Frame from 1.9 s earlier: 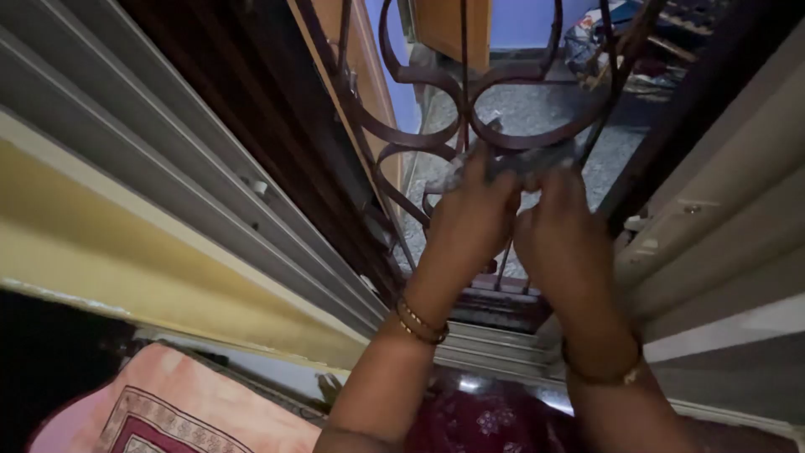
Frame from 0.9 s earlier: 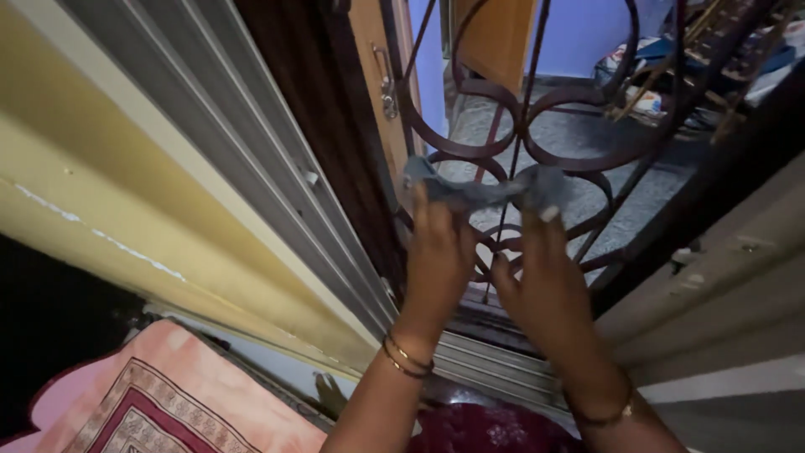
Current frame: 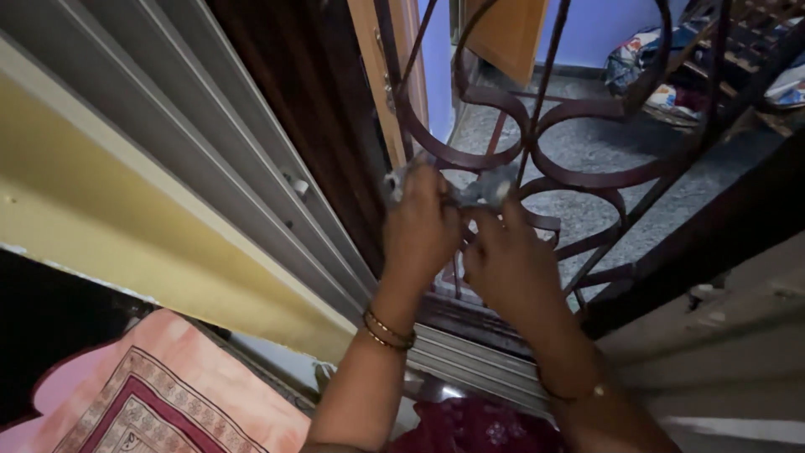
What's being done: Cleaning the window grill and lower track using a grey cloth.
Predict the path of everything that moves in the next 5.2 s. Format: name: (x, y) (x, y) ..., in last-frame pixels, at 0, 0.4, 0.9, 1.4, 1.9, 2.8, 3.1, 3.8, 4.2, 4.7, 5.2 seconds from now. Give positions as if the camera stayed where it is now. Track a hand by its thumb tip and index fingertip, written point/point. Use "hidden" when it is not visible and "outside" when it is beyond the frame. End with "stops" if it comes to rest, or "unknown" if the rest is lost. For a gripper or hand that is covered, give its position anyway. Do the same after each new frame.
grey cloth: (468, 193) (457, 200) (502, 200) (538, 206) (513, 199) (527, 242) (499, 290) (507, 234) (504, 230) (490, 266) (490, 294)
left hand: (446, 205)/(437, 184) (446, 227)/(439, 217) (480, 235)/(478, 194) (508, 224)/(492, 182) (510, 229)/(510, 215) (492, 257)/(492, 241) (467, 294)/(460, 286) (495, 272)/(491, 238) (492, 247)/(467, 220) (456, 248)/(449, 228) (437, 259)/(438, 236)
right hand: (473, 245)/(468, 216) (464, 254)/(475, 207) (508, 260)/(535, 204) (570, 261)/(594, 233) (505, 244)/(528, 192) (562, 261)/(571, 238) (538, 305)/(545, 302) (514, 276)/(523, 245) (518, 270)/(530, 250) (528, 274)/(528, 270) (531, 310)/(519, 315)

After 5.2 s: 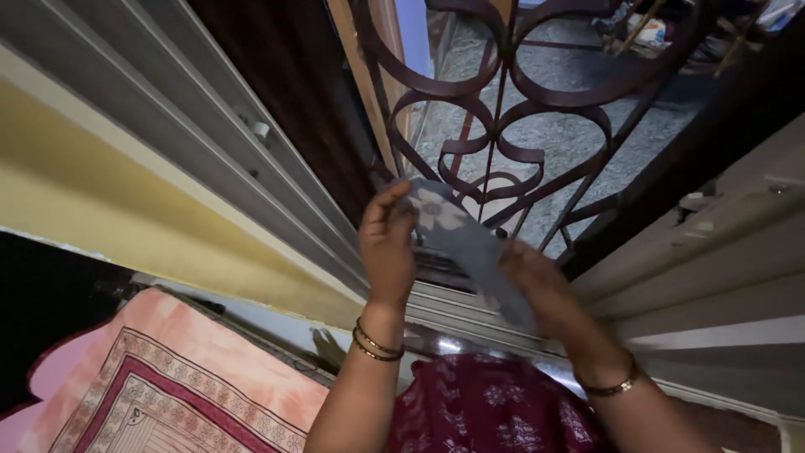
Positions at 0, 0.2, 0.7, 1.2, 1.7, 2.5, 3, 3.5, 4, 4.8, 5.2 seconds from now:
grey cloth: (465, 242) (466, 234) (491, 179) (487, 178) (492, 184) (481, 166) (522, 205) (516, 251) (547, 190) (591, 189) (498, 240)
left hand: (409, 211)/(407, 187) (420, 204)/(406, 201) (487, 219)/(482, 169) (450, 213)/(470, 170) (475, 223)/(469, 182) (474, 213)/(479, 172) (518, 249)/(520, 194) (500, 271)/(498, 241) (506, 259)/(503, 227) (547, 264)/(559, 223) (477, 266)/(481, 249)
right hand: (507, 254)/(496, 260) (508, 257)/(488, 254) (487, 237)/(488, 209) (500, 216)/(512, 199) (504, 217)/(509, 204) (507, 226)/(515, 183) (523, 233)/(530, 209) (542, 247)/(543, 236) (546, 225)/(568, 189) (572, 221)/(617, 168) (522, 257)/(521, 215)

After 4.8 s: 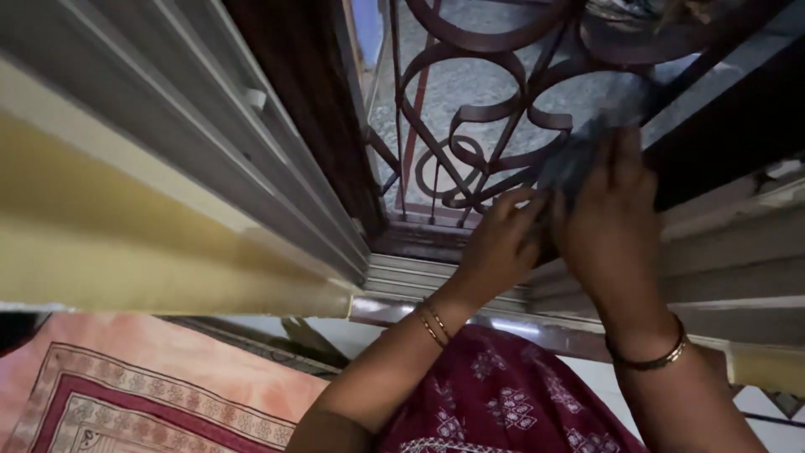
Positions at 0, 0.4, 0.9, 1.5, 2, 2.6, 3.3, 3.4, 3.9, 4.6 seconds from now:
grey cloth: (576, 157) (476, 214) (422, 236) (452, 214) (420, 185) (399, 187) (448, 225) (456, 214) (469, 175) (454, 148)
left hand: (530, 237)/(542, 194) (456, 243)/(459, 224) (379, 233)/(381, 216) (447, 215)/(439, 185) (396, 194)/(400, 163) (378, 171)/(366, 162) (441, 203)/(443, 190) (439, 221)/(444, 205) (432, 187)/(428, 164) (422, 179)/(416, 138)
right hand: (559, 192)/(606, 134) (500, 231)/(498, 188) (463, 238)/(468, 231) (457, 221)/(457, 216) (451, 244)/(451, 228) (431, 229)/(430, 224) (464, 247)/(460, 243) (474, 251)/(472, 239) (501, 197)/(504, 177) (499, 179)/(511, 152)

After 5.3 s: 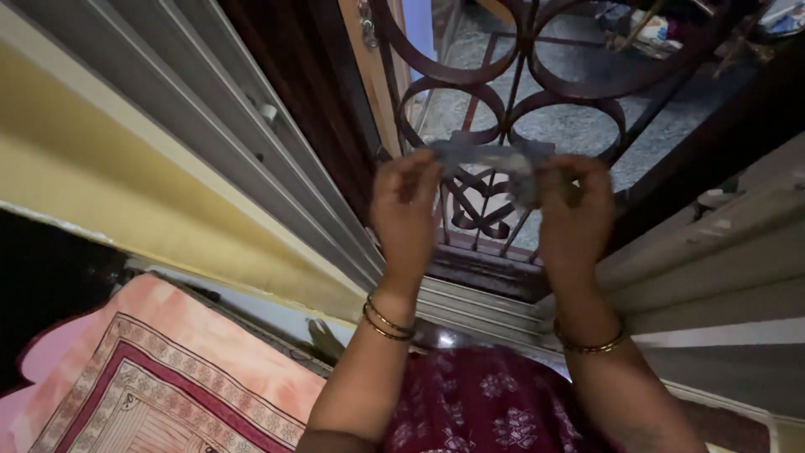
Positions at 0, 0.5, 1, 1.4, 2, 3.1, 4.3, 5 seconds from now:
grey cloth: (493, 160) (517, 161) (489, 199) (482, 244) (474, 233) (483, 235) (434, 200) (418, 167)
left hand: (442, 174)/(434, 156) (491, 189)/(485, 166) (481, 224)/(479, 209) (450, 266)/(447, 254) (464, 260)/(463, 229) (468, 234)/(465, 223) (422, 215)/(424, 186) (410, 183)/(410, 160)
right hand: (540, 174)/(551, 160) (528, 187)/(544, 162) (509, 226)/(515, 209) (516, 254)/(522, 249) (481, 255)/(493, 229) (489, 256)/(487, 230) (430, 247)/(439, 209) (418, 238)/(434, 194)

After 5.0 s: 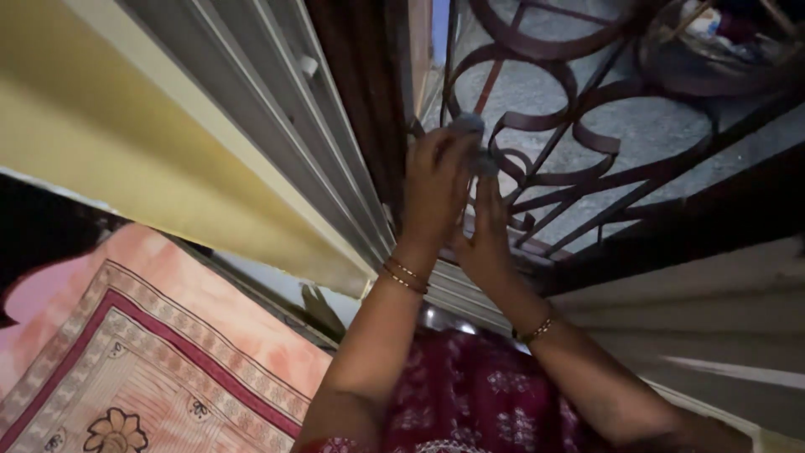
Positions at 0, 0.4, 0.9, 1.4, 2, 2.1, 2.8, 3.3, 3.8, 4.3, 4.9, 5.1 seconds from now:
grey cloth: (474, 145) (488, 138) (569, 112) (578, 172) (620, 238) (595, 251) (602, 271) (490, 237) (593, 292) (483, 257) (500, 275) (499, 261)
left hand: (465, 162)/(471, 136) (481, 170)/(489, 148) (514, 129)/(531, 89) (555, 186)/(572, 154) (587, 247)/(602, 235) (573, 256)/(581, 245) (593, 303)/(597, 288) (484, 263)/(484, 254) (587, 320)/(591, 302) (478, 275)/(478, 263) (488, 268)/(493, 264) (491, 243)/(496, 237)
right hand: (457, 221)/(485, 177) (486, 208)/(509, 166) (555, 171)/(612, 120) (567, 218)/(591, 181) (648, 270)/(652, 260) (631, 278)/(630, 265) (608, 296)/(616, 279) (488, 258)/(491, 246) (601, 317)/(603, 305) (490, 290)/(495, 269) (558, 283)/(567, 280) (563, 280)/(571, 282)

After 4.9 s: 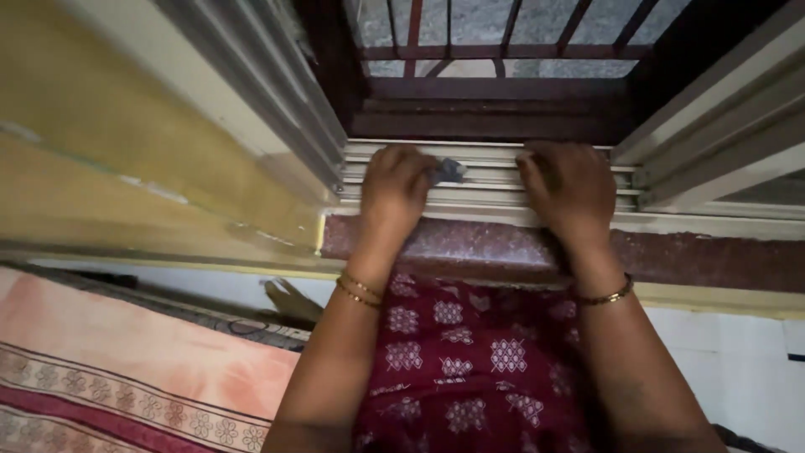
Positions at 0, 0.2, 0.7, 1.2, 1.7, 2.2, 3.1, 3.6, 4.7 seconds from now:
grey cloth: (444, 171) (433, 151) (393, 132) (476, 134) (423, 136) (470, 138) (412, 158) (419, 146) (473, 149)
left hand: (425, 167)/(430, 159) (414, 128)/(418, 117) (399, 149)/(387, 150) (484, 164)/(470, 159) (391, 171)/(389, 154) (388, 173)/(384, 152) (399, 174)/(378, 146) (425, 165)/(402, 142) (456, 159)/(431, 158)
right hand: (525, 157)/(536, 148) (531, 151)/(543, 152) (410, 164)/(412, 147) (499, 131)/(504, 125) (461, 127)/(450, 109) (510, 128)/(517, 122) (440, 148)/(429, 136) (431, 176)/(428, 149) (529, 164)/(530, 153)

